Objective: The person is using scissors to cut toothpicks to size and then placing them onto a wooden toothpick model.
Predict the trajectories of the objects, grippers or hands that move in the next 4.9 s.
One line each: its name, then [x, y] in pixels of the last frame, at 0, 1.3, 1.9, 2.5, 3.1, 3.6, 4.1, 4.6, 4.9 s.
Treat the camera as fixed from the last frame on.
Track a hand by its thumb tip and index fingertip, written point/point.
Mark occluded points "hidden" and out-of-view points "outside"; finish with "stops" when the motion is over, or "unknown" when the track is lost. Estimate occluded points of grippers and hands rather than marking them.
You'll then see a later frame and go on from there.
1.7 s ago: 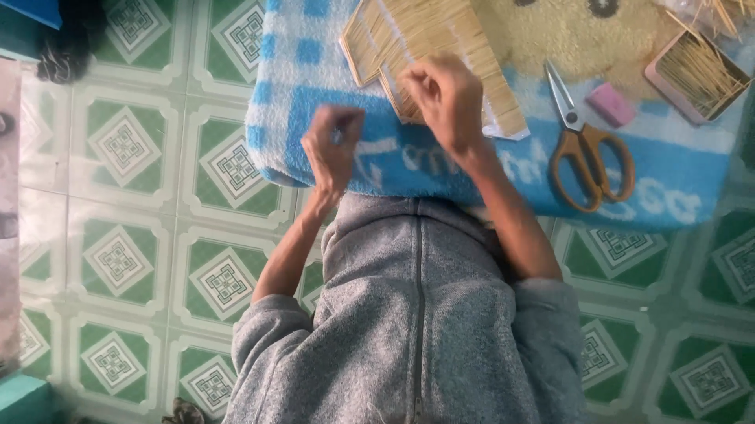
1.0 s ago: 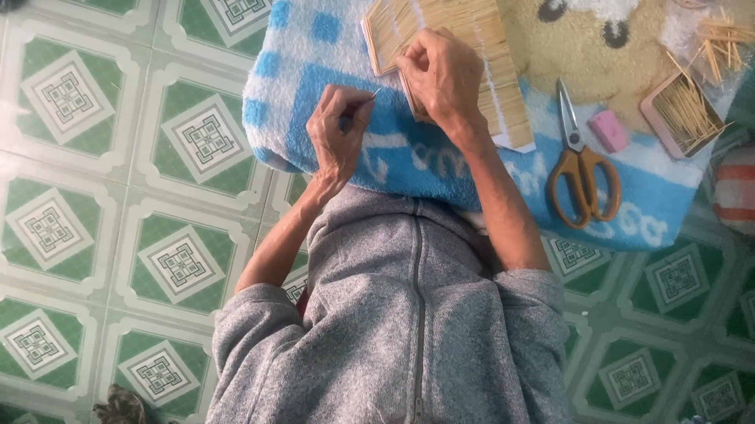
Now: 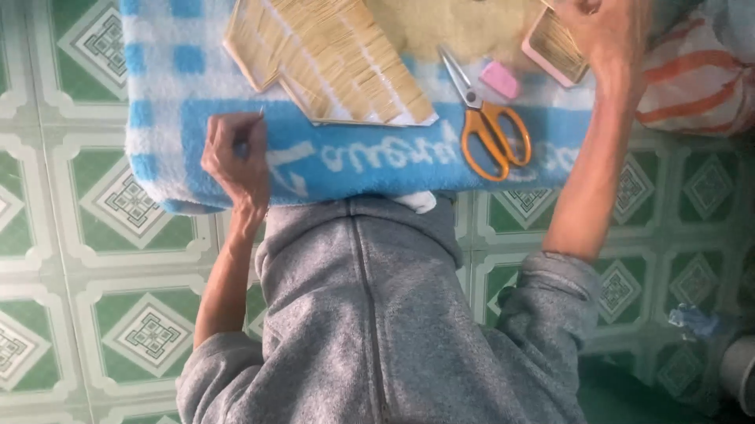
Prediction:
orange-handled scissors: [479, 113] [479, 113] [479, 113] [479, 113] [479, 113] [479, 97] [448, 185] [423, 196] [420, 193]
wooden toothpick: [261, 113] [260, 110] [263, 108] [266, 113] [266, 116] [380, 172] [391, 175] [381, 173] [378, 172]
wooden toothpick: hidden [292, 78] [309, 52] [310, 55] hidden hidden hidden hidden hidden
left hand: [262, 123]/[259, 119] [263, 117]/[258, 115] [266, 115]/[260, 111] [269, 120]/[265, 117] [265, 115]/[267, 115] [384, 170]/[383, 158] [396, 185]/[397, 162] [383, 173]/[385, 158] [378, 173]/[381, 169]
right hand: outside/[583, 8] [307, 78]/[316, 85] [331, 59]/[337, 59] [328, 51]/[333, 58] [577, 40]/[578, 45] [486, 147]/[502, 122] [438, 215]/[459, 191] [416, 233]/[442, 189] [409, 232]/[435, 185]

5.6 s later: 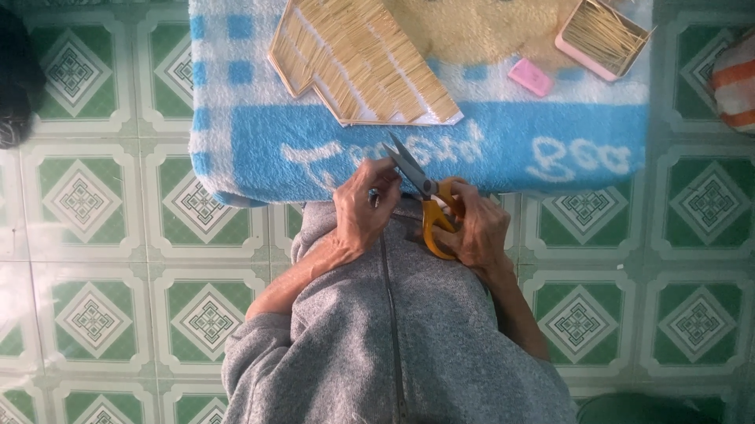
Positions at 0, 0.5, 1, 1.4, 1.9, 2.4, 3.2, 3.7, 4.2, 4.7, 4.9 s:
orange-handled scissors: [431, 193] [499, 125] [495, 120] stops
small pink block: [531, 78] [531, 78] [516, 80] [436, 145] [404, 175] [414, 148] [392, 186] [395, 182] [401, 159] [412, 147] [413, 154]
wooden toothpick: [396, 172] [398, 172] [399, 174] [402, 175] [397, 182] [403, 171] [382, 166] [379, 164] [394, 174] stops
left hand: [399, 178]/[400, 166] [401, 177]/[404, 161] [399, 185]/[396, 171] [404, 186]/[402, 177] [404, 187]/[400, 178] [401, 183]/[402, 181] [383, 167]/[382, 170] [376, 162]/[383, 170] [397, 183]/[391, 180] [397, 181]/[396, 178] [398, 181]/[397, 176]
right hand: [421, 223]/[445, 189] [490, 147]/[519, 139] [516, 85]/[523, 84] [430, 146]/[433, 142] [413, 172]/[409, 157] [449, 192]/[417, 144] [399, 189]/[399, 169] [407, 172]/[401, 158] [408, 156]/[409, 144] [416, 146]/[422, 135] [417, 152]/[425, 144]

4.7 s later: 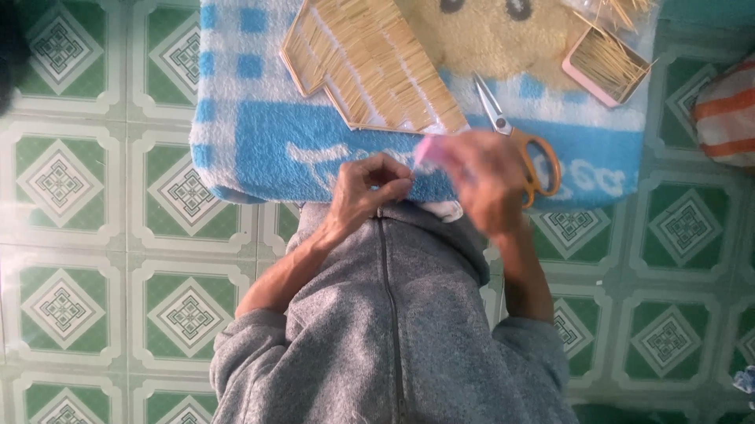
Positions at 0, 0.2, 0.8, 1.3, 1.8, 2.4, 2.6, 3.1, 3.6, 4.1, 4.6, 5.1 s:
small pink block: [429, 151] [429, 158] [532, 86] stops
wooden toothpick: [412, 173] [410, 176] [409, 167] [415, 157] [413, 124] stops
left hand: [409, 184]/[408, 180] [411, 184]/[409, 178] [402, 166]/[406, 168] [408, 154]/[411, 155] [405, 131]/[401, 112] [401, 134]/[401, 118] [399, 133]/[400, 118] [400, 120]/[399, 113] stops
right hand: [432, 150]/[441, 140] [432, 157]/[441, 149] [416, 166]/[418, 170] [420, 151]/[425, 157] [427, 120]/[430, 124] [420, 123]/[425, 126] [419, 124]/[423, 125] [418, 127]/[425, 120] [422, 126]/[426, 122] stops

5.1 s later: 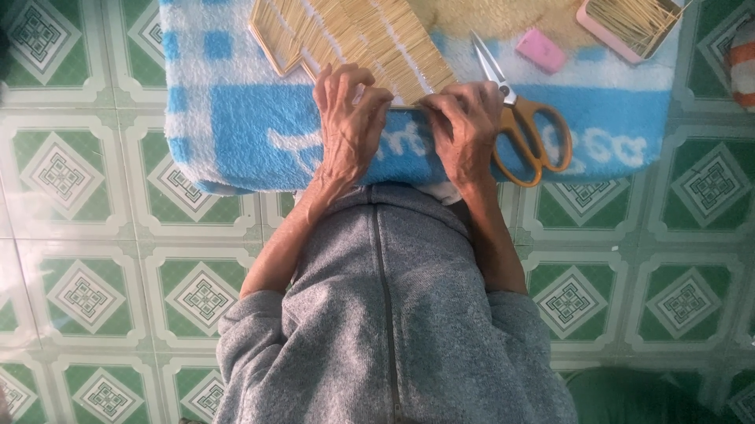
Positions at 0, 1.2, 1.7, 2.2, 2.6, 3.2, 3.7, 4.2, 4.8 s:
orange-handled scissors: [512, 105] [512, 105] [512, 105] [512, 105] [512, 105] [512, 105] [492, 165] [450, 183] [445, 182]
wooden toothpick: hidden hidden hidden outside [565, 71] [423, 190] [411, 163] stops
left hand: [391, 100]/[389, 97] [300, 119]/[292, 83] [285, 93]/[286, 83] [292, 99]/[298, 95] [366, 134]/[371, 126] [419, 181]/[415, 179] [417, 169]/[414, 157] [412, 168]/[410, 161] [411, 163]/[410, 158]
right hand: [421, 102]/[425, 104] [525, 95]/[525, 96] [639, 21]/[646, 20] outside [557, 76]/[564, 85] [485, 156]/[491, 151] [474, 191]/[495, 165] [445, 203]/[469, 178] [437, 206]/[462, 177]

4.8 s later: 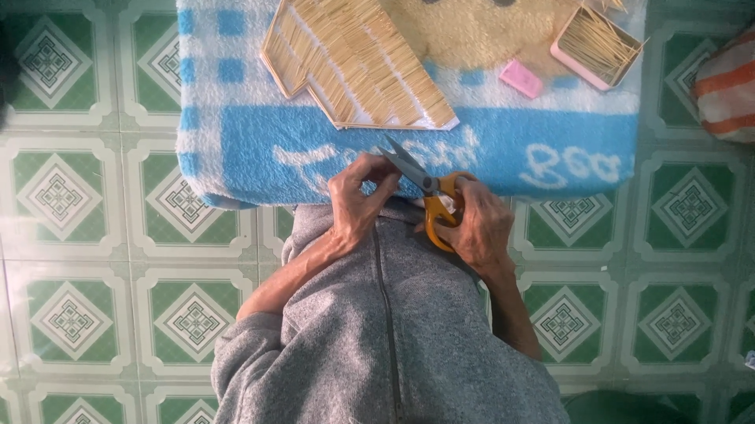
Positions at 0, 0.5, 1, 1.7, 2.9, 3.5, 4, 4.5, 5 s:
orange-handled scissors: [433, 188] [439, 189] [486, 122] stops
small pink block: [520, 79] [520, 79] [520, 79] [413, 171] [438, 127] [404, 175] [410, 163] [434, 133] [413, 179]
wooden toothpick: [396, 170] [401, 171] [404, 168] [396, 180] [401, 173] [397, 181] [398, 176] [401, 175] [382, 157]
left hand: [401, 170]/[400, 165] [405, 176]/[404, 164] [407, 182]/[407, 164] [406, 186]/[403, 172] [402, 186]/[402, 178] [406, 186]/[403, 178] [400, 181]/[403, 178] [405, 189]/[399, 181] [388, 169]/[386, 168]
right hand: [426, 213]/[449, 185] [430, 205]/[455, 193] [515, 110]/[530, 105] [426, 159]/[433, 140] [441, 146]/[452, 126] [420, 162]/[427, 145] [435, 153]/[438, 141] [433, 154]/[446, 131] [418, 188]/[428, 163]

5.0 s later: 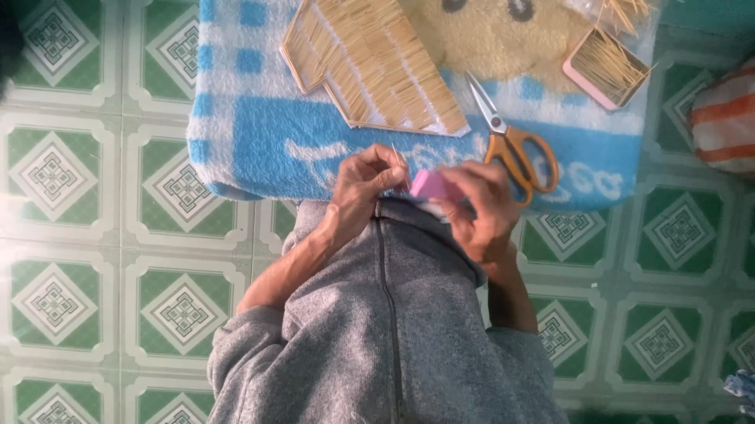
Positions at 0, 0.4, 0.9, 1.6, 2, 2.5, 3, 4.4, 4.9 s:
small pink block: [429, 184] [446, 166] [527, 101] [535, 95] stops
wooden toothpick: [399, 159] [399, 167] [394, 170] [402, 171] [418, 146] [384, 125] [426, 125] [407, 126] [407, 127]
left hand: [404, 172]/[401, 170] [398, 166]/[399, 168] [396, 172]/[397, 171] [397, 172]/[400, 172] [370, 148]/[371, 142] [303, 114]/[310, 103] [304, 112]/[309, 106] [395, 132]/[390, 113] [395, 130]/[392, 117]
right hand: [431, 193]/[443, 169] [441, 184]/[452, 162] [511, 112]/[525, 102] [408, 166]/[409, 172] [425, 145]/[428, 149] [400, 120]/[404, 126] [441, 115]/[447, 121] [425, 123]/[428, 127] [424, 122]/[427, 127]

